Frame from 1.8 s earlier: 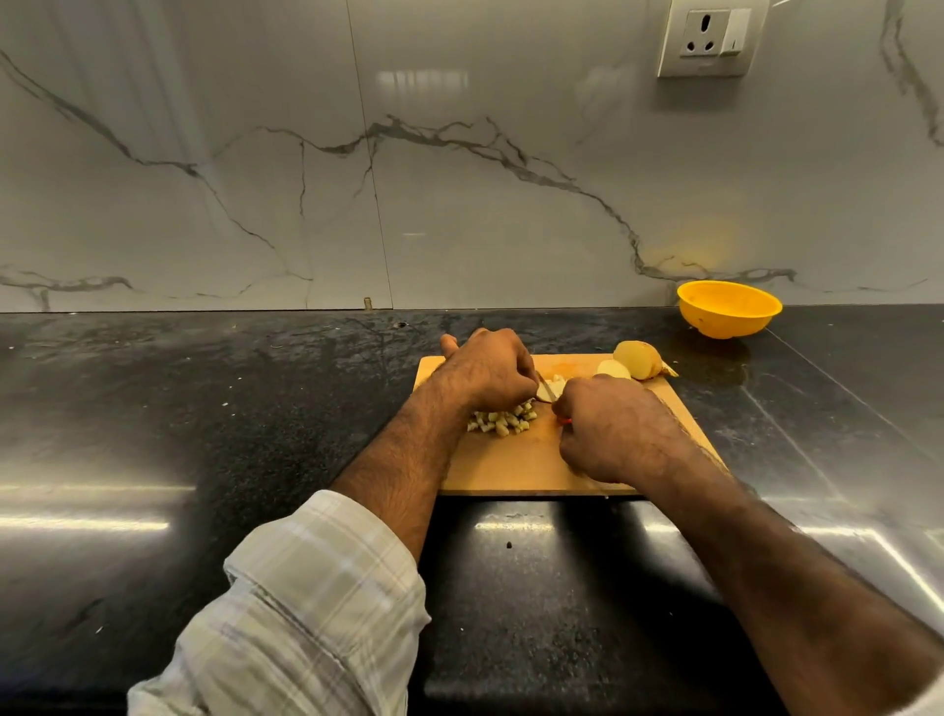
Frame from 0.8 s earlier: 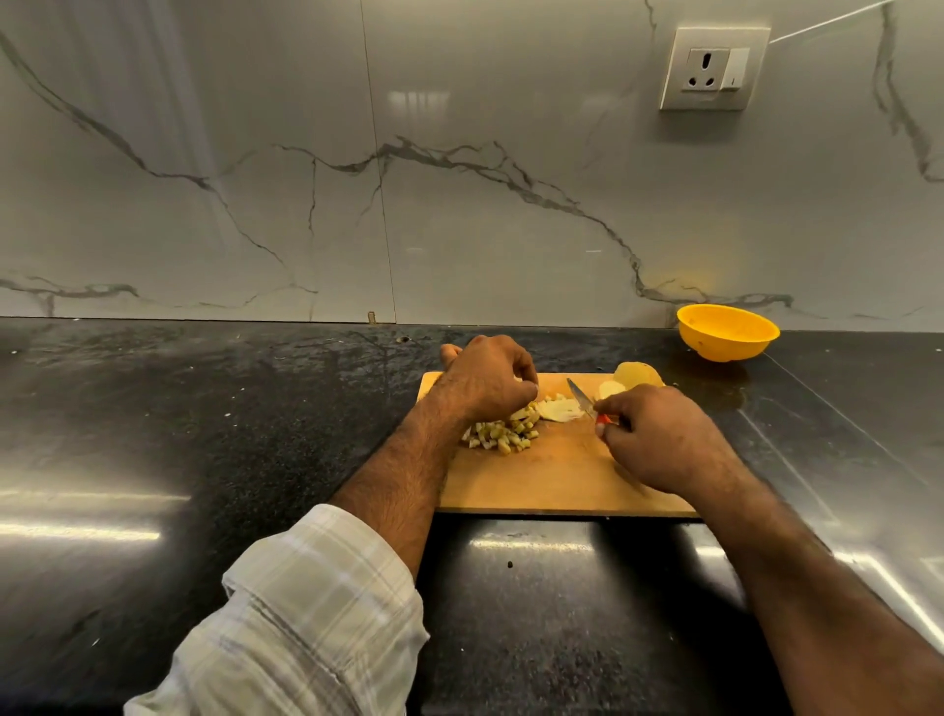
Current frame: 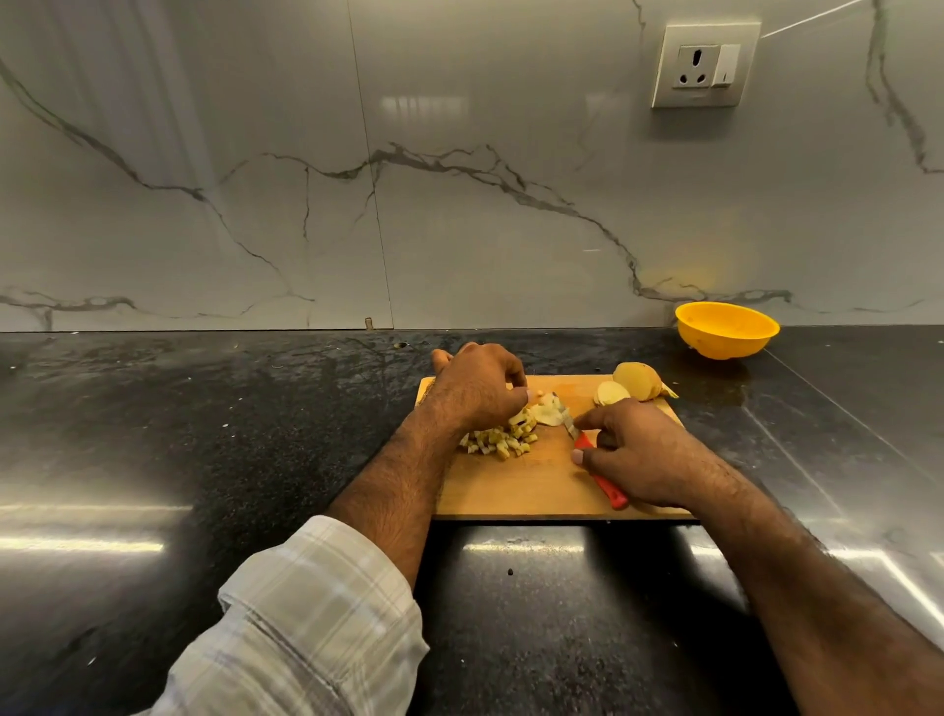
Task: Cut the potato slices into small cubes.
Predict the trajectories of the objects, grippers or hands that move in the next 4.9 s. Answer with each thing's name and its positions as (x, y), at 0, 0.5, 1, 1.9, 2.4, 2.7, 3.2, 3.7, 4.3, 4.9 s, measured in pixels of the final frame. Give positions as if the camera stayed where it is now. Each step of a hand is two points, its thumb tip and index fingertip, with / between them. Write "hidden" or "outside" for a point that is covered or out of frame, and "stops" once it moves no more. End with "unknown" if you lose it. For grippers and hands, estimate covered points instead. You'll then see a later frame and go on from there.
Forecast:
small knife with red handle: (583, 443) (563, 427) (561, 427) (564, 418) (572, 407) (568, 406) (605, 382) (659, 361) (660, 365) (648, 356)
potato slice: (549, 410) (528, 411) (525, 415) (525, 415) (525, 415) (525, 415) (525, 415) hidden hidden hidden
potato slice: hidden hidden hidden hidden hidden hidden hidden (615, 407) (624, 394) (623, 385)
left hand: (531, 385)/(523, 386) (526, 344)/(514, 368) (528, 352)/(514, 365) (518, 353)/(497, 327) (535, 348)/(505, 333) (515, 357)/(497, 337) (503, 351)/(483, 366) (585, 395)/(573, 370) (639, 421)/(622, 372) (615, 413)/(620, 359)
right hand: (570, 444)/(571, 410) (558, 429)/(552, 399) (558, 428)/(553, 404) (573, 417)/(563, 417) (572, 417)/(580, 399) (569, 415)/(579, 398) (615, 382)/(615, 374) (672, 368)/(670, 356) (675, 375)/(673, 360) (640, 375)/(656, 359)

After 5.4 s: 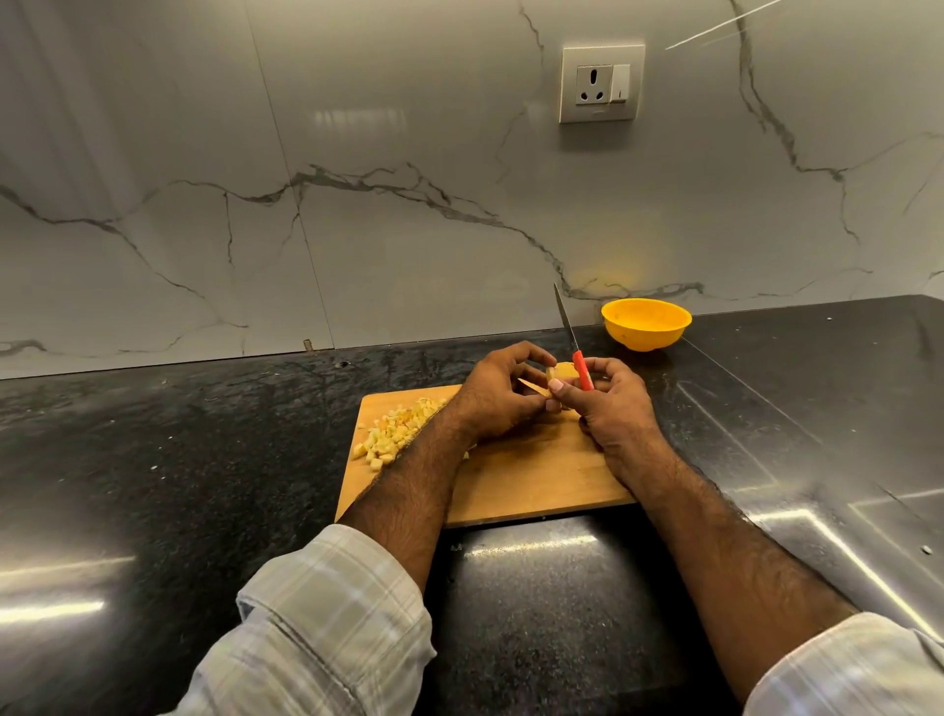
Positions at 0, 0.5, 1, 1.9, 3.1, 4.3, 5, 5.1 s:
small knife with red handle: (578, 357) (586, 355) (616, 353) (548, 417) (550, 423) (542, 436) stops
potato slice: (534, 387) (538, 377) (538, 375) (484, 366) (514, 415) stops
potato slice: (555, 382) (560, 379) (577, 388) (552, 406) (552, 406) hidden hidden hidden
left hand: (552, 404)/(552, 364) (553, 403)/(546, 370) (538, 394)/(529, 356) (483, 374)/(474, 347) (509, 410)/(510, 399) (521, 423)/(516, 411) (517, 422)/(512, 413) (513, 422)/(512, 412)
right hand: (554, 380)/(579, 358) (553, 379)/(582, 361) (589, 382)/(620, 357) (549, 431)/(568, 423) (541, 432)/(554, 411) (539, 447)/(533, 417) (531, 448)/(529, 421) (531, 442)/(529, 417)

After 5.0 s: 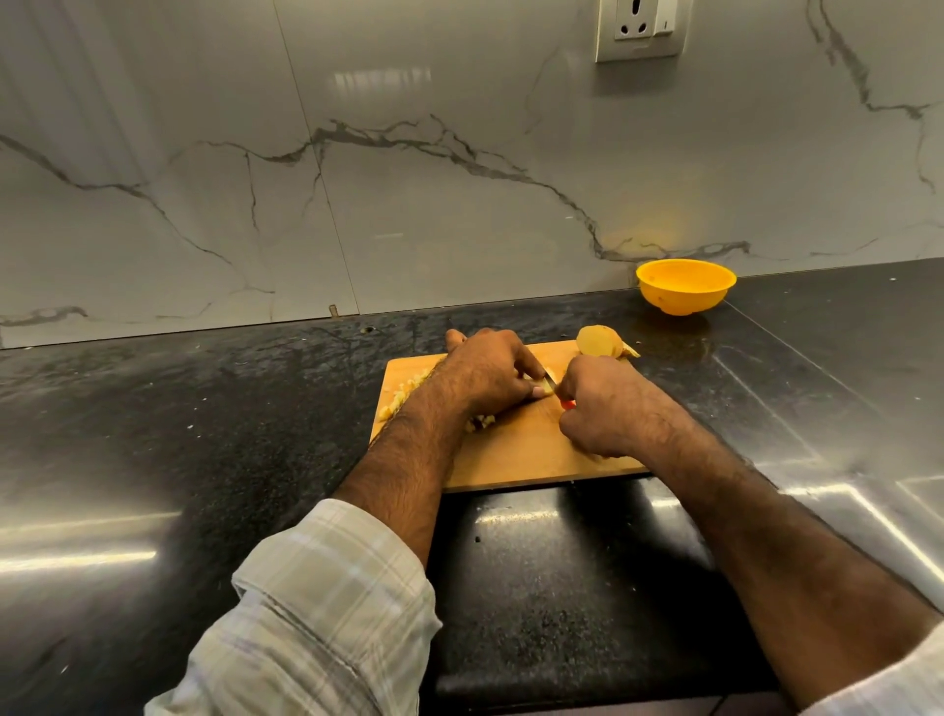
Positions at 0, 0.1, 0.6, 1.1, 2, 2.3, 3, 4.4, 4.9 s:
left hand: (545, 386)/(540, 377) (542, 387)/(540, 377) (538, 382)/(534, 378) (532, 383)/(531, 379) (521, 387)/(526, 387) (530, 380)/(531, 374) (543, 383)/(536, 371) (521, 388)/(526, 377) (514, 388)/(519, 378)
right hand: (560, 412)/(558, 386) (561, 406)/(559, 381) (559, 405)/(553, 382) (562, 403)/(554, 379) (551, 408)/(546, 388) (565, 394)/(552, 369) (569, 396)/(566, 372) (551, 407)/(549, 386) (546, 403)/(543, 380)

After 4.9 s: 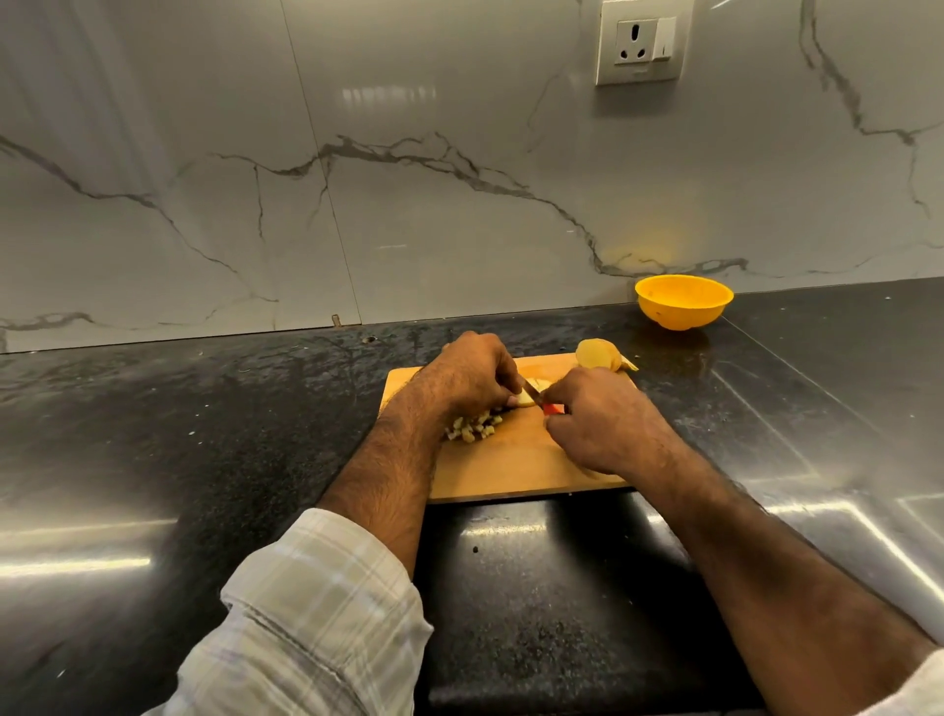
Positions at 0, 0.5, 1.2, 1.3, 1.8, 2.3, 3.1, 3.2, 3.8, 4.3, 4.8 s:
small knife with red handle: (549, 409) (542, 411) (557, 391) (573, 396) (550, 399) (563, 399) (551, 403) (530, 413) (560, 381) (628, 339) (635, 333)
potato slice: (534, 391) (519, 392) (493, 396) (493, 396) (493, 396) hidden hidden hidden hidden hidden hidden
left hand: (513, 400)/(517, 390) (511, 402)/(514, 395) (515, 380)/(515, 375) (505, 368)/(511, 366) (469, 352)/(466, 333) (442, 336)/(440, 331) (469, 334)/(464, 331) (469, 337)/(464, 331) (477, 336)/(474, 338) (600, 395)/(577, 359) (607, 389)/(599, 360)
right hand: (544, 416)/(541, 392) (541, 416)/(537, 398) (554, 400)/(550, 381) (569, 404)/(570, 384) (548, 404)/(544, 380) (557, 401)/(559, 381) (544, 404)/(545, 383) (526, 411)/(524, 389) (565, 386)/(561, 369) (645, 332)/(631, 340) (649, 326)/(644, 329)

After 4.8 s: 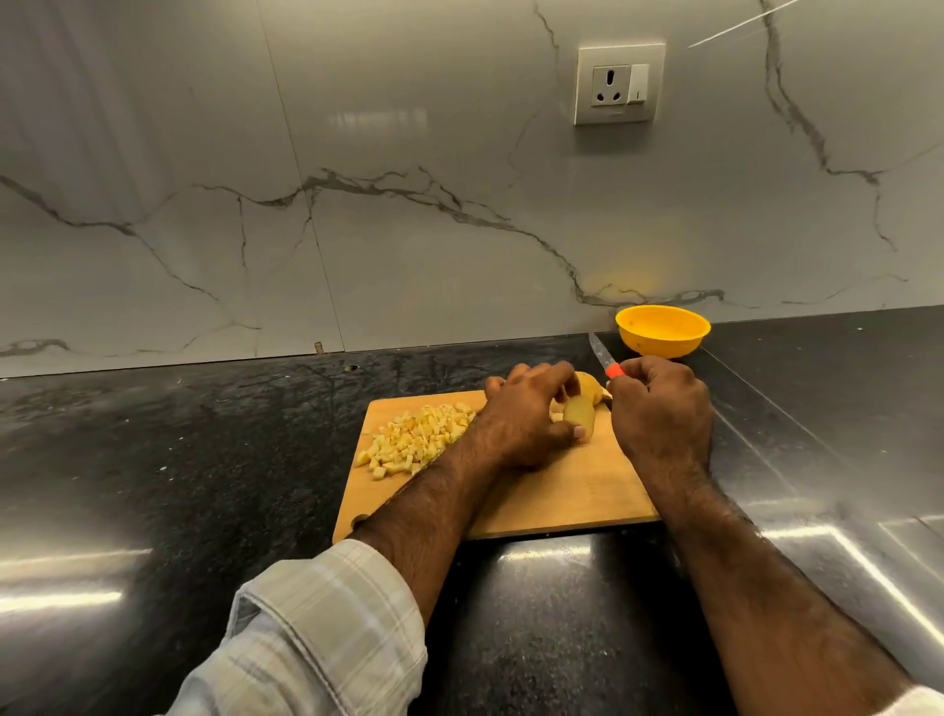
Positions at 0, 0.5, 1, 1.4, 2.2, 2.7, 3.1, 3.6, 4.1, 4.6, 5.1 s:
small knife with red handle: (612, 369) (549, 428) (569, 435) (564, 434) (555, 436) (549, 437) (549, 440) (542, 438) (539, 444) (536, 448) (531, 448)
potato slice: (578, 416) (502, 380) (527, 413) (525, 421) (522, 421) (525, 424) (525, 429) (523, 430) (523, 429) (520, 424) (517, 423)
left hand: (586, 423)/(578, 394) (489, 366)/(491, 358) (518, 402)/(527, 383) (506, 412)/(520, 407) (511, 406)/(510, 401) (525, 425)/(516, 412) (525, 425)/(525, 418) (521, 429)/(520, 423) (518, 430)/(519, 424) (514, 428)/(516, 423) (510, 430)/(509, 426)
right hand: (626, 362)/(621, 364) (552, 435)/(549, 417) (571, 448)/(583, 440) (559, 446)/(567, 425) (553, 447)/(554, 424) (545, 446)/(539, 415) (550, 449)/(540, 422) (541, 446)/(534, 419) (534, 448)/(532, 436) (534, 449)/(525, 430) (529, 453)/(522, 432)

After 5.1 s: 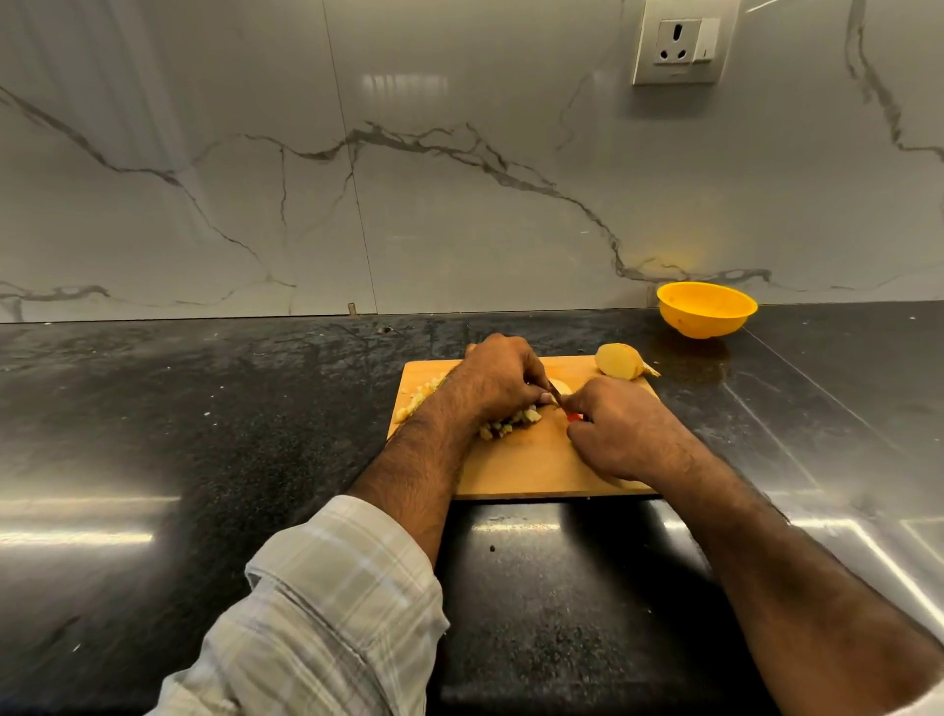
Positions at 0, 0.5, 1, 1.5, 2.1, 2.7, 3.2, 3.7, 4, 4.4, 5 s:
small knife with red handle: (571, 415) (602, 380) (591, 404) (582, 407) (576, 402) (567, 405) (562, 404) (560, 400) (550, 416) (592, 404) (556, 412)
potato slice: (558, 390) (563, 386) (554, 385) (561, 390) (553, 388) (547, 387) (547, 387) (542, 388) (542, 388) (542, 388) (524, 388)
left hand: (548, 397)/(548, 393) (577, 384)/(548, 385) (551, 393)/(555, 379) (553, 390)/(557, 386) (543, 391)/(546, 382) (537, 383)/(532, 381) (531, 383)/(530, 386) (511, 368)/(527, 366) (510, 365)/(523, 360) (510, 353)/(520, 353) (502, 355)/(508, 356)
right hand: (570, 419)/(561, 399) (606, 387)/(602, 358) (596, 409)/(586, 384) (579, 413)/(573, 395) (574, 405)/(569, 387) (569, 406)/(558, 388) (561, 406)/(554, 393) (557, 401)/(551, 380) (543, 421)/(544, 397) (591, 406)/(586, 384) (551, 405)/(547, 384)

